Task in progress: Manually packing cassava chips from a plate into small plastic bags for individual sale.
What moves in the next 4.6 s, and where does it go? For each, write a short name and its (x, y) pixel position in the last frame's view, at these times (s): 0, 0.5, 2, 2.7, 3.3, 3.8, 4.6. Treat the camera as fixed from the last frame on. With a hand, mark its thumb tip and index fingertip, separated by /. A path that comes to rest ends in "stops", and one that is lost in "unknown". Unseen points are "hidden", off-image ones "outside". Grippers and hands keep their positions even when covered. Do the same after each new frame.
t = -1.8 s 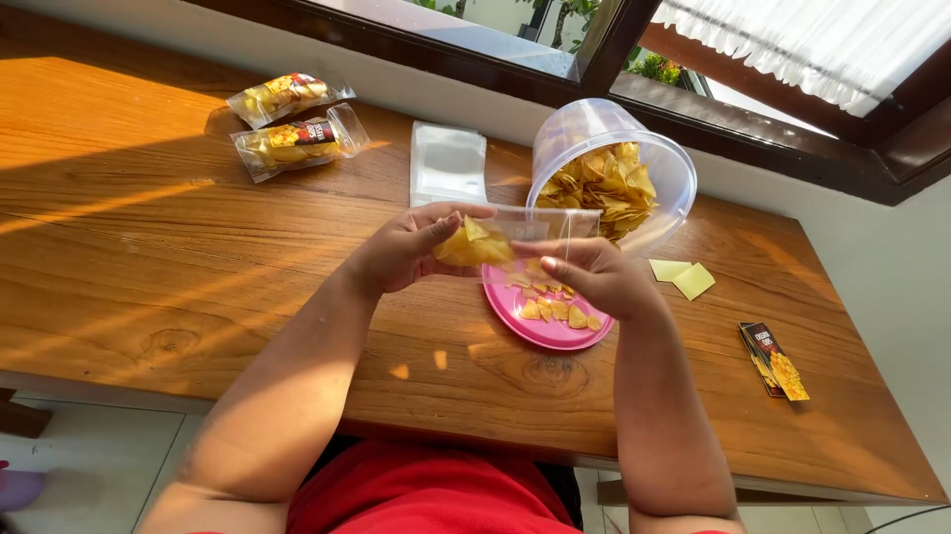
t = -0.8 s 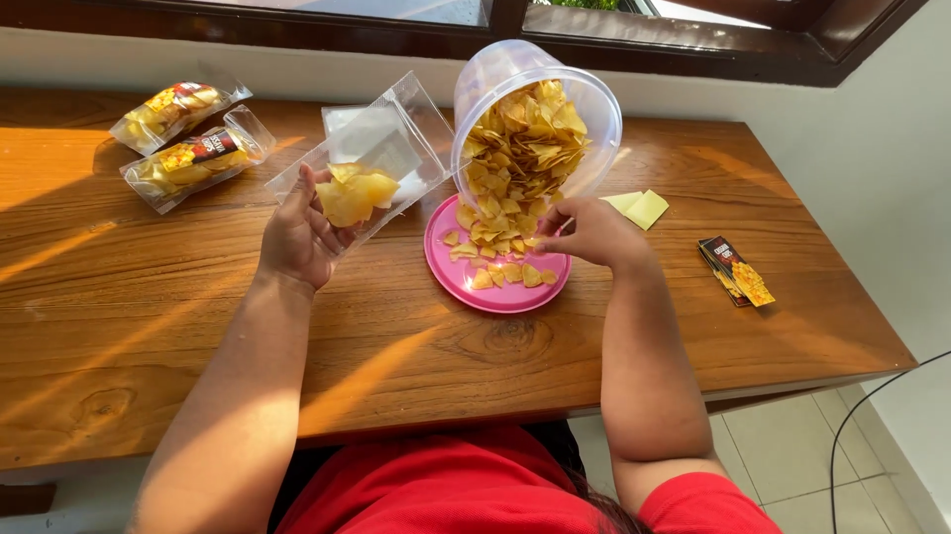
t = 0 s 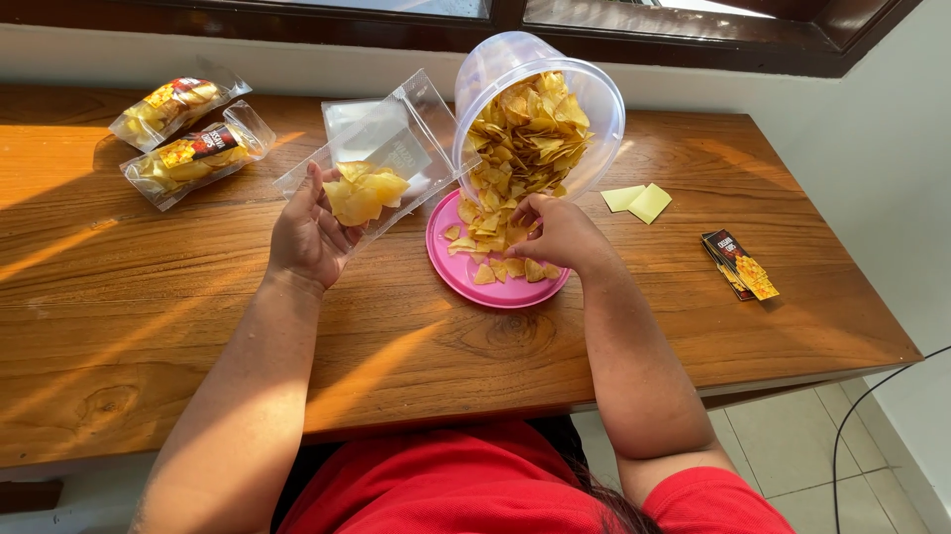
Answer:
clear plastic bag partly filled with chips: (371, 168) (372, 169) (377, 175) (437, 243) (437, 326) (400, 298) (406, 288)
left hand: (309, 162)/(340, 172) (309, 162)/(338, 174) (317, 168)/(346, 176) (278, 199)/(441, 214) (392, 217)/(482, 241) (346, 206)/(456, 228) (328, 197)/(436, 200)
right hand: (512, 257)/(515, 224) (488, 265)/(479, 224) (485, 259)/(477, 237) (503, 228)/(508, 226) (467, 249)/(468, 237) (550, 277)/(550, 241) (484, 260)/(482, 231)

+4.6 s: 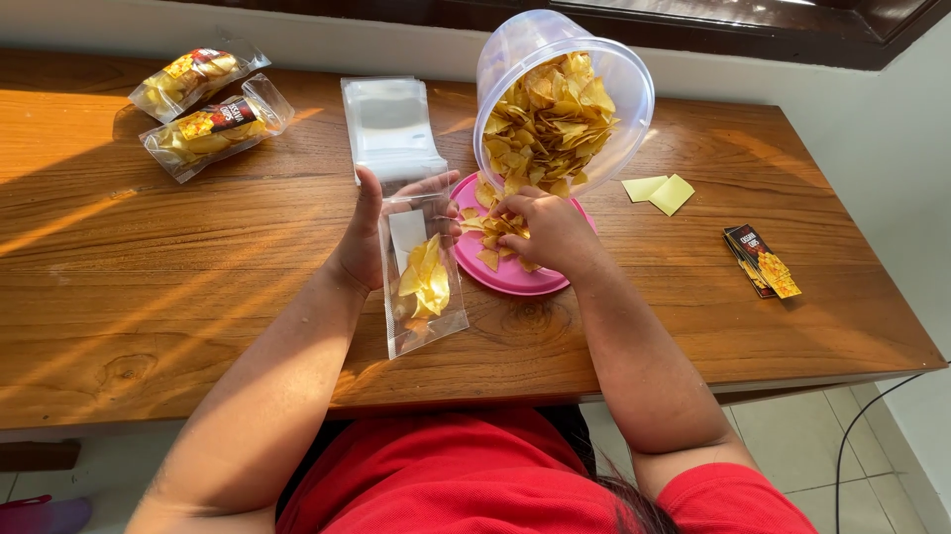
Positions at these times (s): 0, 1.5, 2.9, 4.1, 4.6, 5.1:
clear plastic bag partly filled with chips: (421, 270) (414, 286) (425, 334) (410, 337) (408, 336) (423, 293)
small bunch of cassava chips: hidden (519, 187) (464, 288) (420, 328) hidden hidden
left hand: (346, 174)/(454, 182) (387, 186)/(478, 227) (452, 238)/(498, 302) (452, 225)/(454, 302) (464, 228)/(482, 284) (436, 225)/(500, 242)
right hand: (499, 245)/(499, 216) (521, 204)/(524, 176) (473, 273)/(468, 261) (456, 295)/(451, 306) (444, 323)/(440, 317) (459, 265)/(461, 267)

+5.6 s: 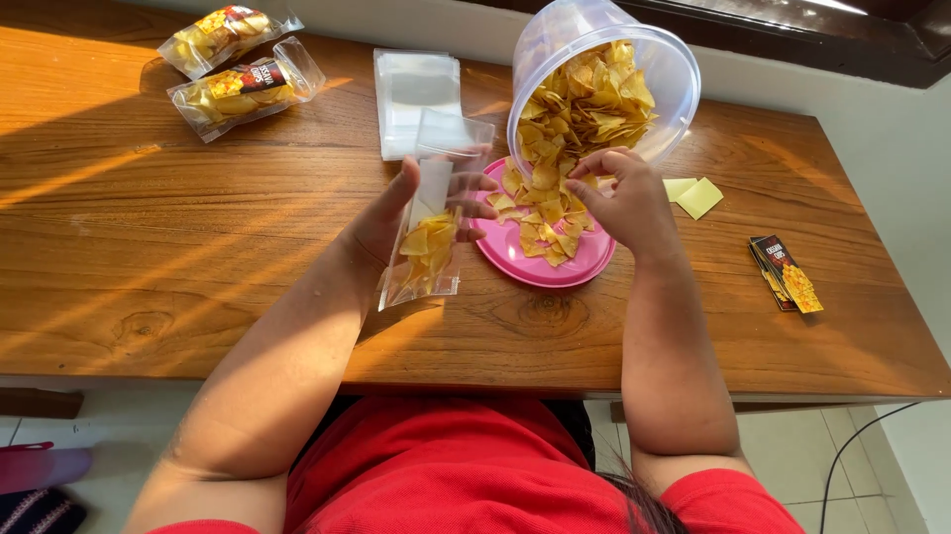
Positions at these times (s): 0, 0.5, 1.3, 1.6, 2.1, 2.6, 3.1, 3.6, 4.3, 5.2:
right hand: (567, 185)/(577, 180) (527, 200)/(545, 178) (609, 184)/(606, 172) (595, 204)/(591, 200) (548, 189)/(545, 183) (605, 207)/(597, 206) (591, 207)/(588, 196) (522, 259)/(524, 218) (529, 237)/(530, 218) (577, 209)/(579, 184)

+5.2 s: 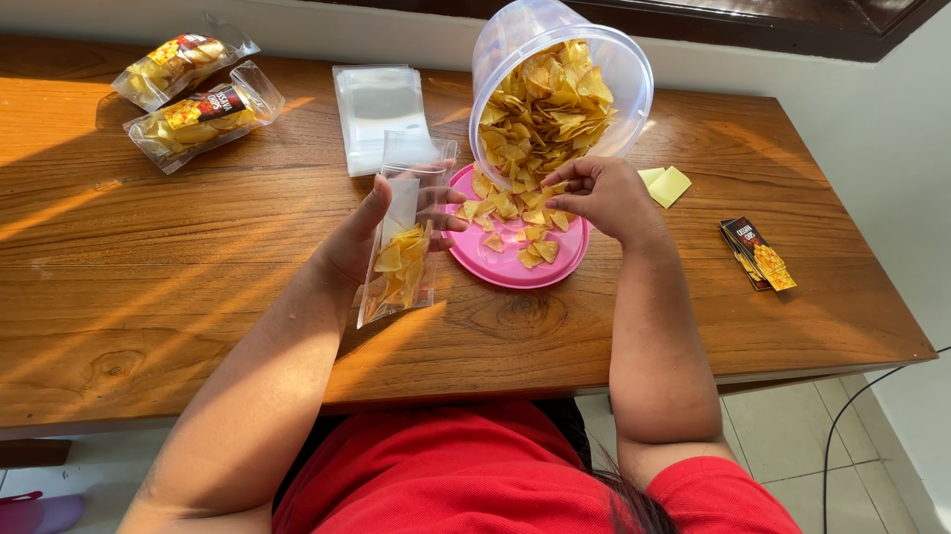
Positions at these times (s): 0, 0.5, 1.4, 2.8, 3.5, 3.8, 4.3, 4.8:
right hand: (546, 210)/(546, 185) (560, 211)/(562, 191) (549, 225)/(557, 196) (537, 236)/(527, 205) (529, 231)/(531, 211) (523, 230)/(523, 216) (533, 232)/(534, 224) (534, 239)/(527, 214)

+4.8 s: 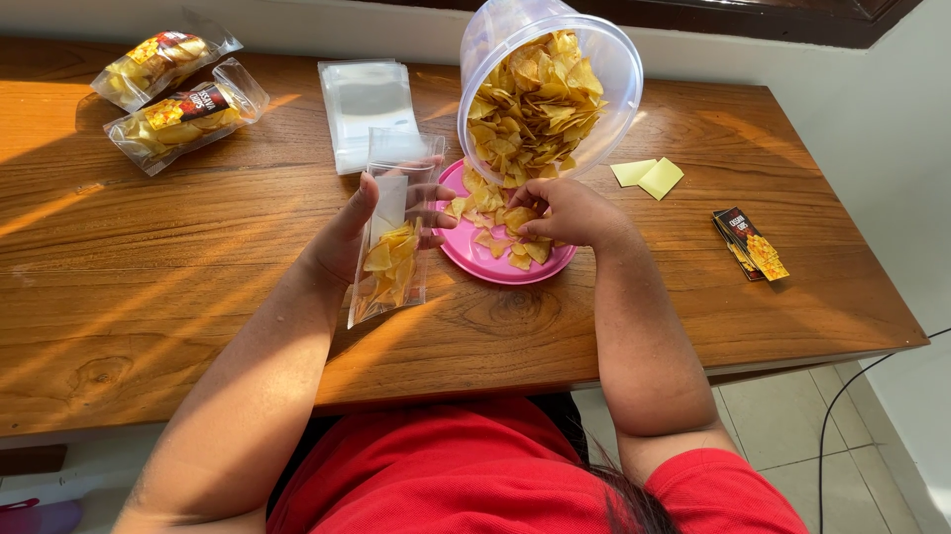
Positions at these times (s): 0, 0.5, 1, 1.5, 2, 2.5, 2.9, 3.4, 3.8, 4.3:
clear plastic bag partly filled with chips: (395, 230) (395, 230) (396, 231) (414, 257) (418, 272) (395, 275) (398, 297) (404, 277) (391, 283) (391, 275)
small stack of cassava chips: (519, 218) (519, 214) (527, 174) (506, 124) (459, 205) (404, 279) (400, 305) (410, 289) (400, 297) (393, 269)
left hand: (357, 174)/(438, 163) (357, 174)/(436, 162) (356, 176)/(440, 165) (403, 214)/(468, 208) (416, 229)/(485, 225) (402, 215)/(471, 237) (431, 217)/(438, 284) (415, 209)/(470, 238) (412, 219)/(453, 260) (400, 209)/(445, 237)
right hand: (525, 234)/(518, 209) (528, 226)/(524, 210) (524, 189)/(528, 167) (503, 145)/(517, 107) (472, 217)/(464, 219) (428, 211)/(428, 269) (441, 277)/(442, 293) (446, 273)/(450, 283) (446, 277)/(445, 299) (438, 247)/(429, 260)

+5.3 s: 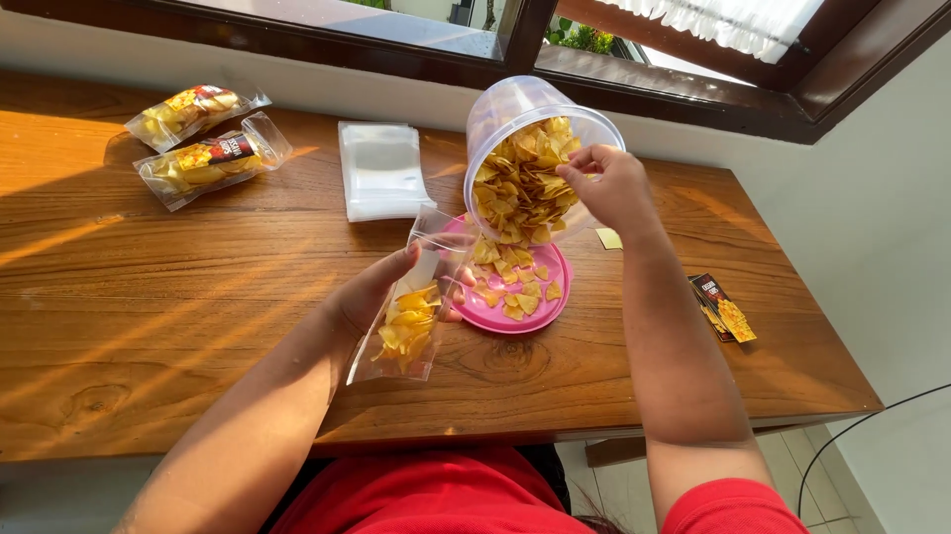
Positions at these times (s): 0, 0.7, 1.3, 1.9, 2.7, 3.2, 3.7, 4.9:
clear plastic bag partly filled with chips: (413, 297) (410, 293) (410, 304) (416, 318) (409, 337) (420, 301) (462, 252) (450, 248)
large oval cassava chip: hidden hidden (543, 159) (504, 232) (438, 316) (458, 282) (487, 230) (484, 251)
left hand: (407, 245)/(464, 243) (398, 240)/(460, 239) (416, 251)/(472, 251) (418, 259)/(486, 275) (442, 269)/(485, 302) (372, 208)/(476, 257) (411, 236)/(443, 217) (422, 259)/(411, 210)
right hand: (561, 176)/(571, 174) (524, 144)/(521, 142) (570, 160)/(576, 151) (519, 218)/(525, 204) (449, 302)/(459, 296) (472, 280)/(482, 273) (515, 228)/(526, 222) (511, 243)/(523, 247)

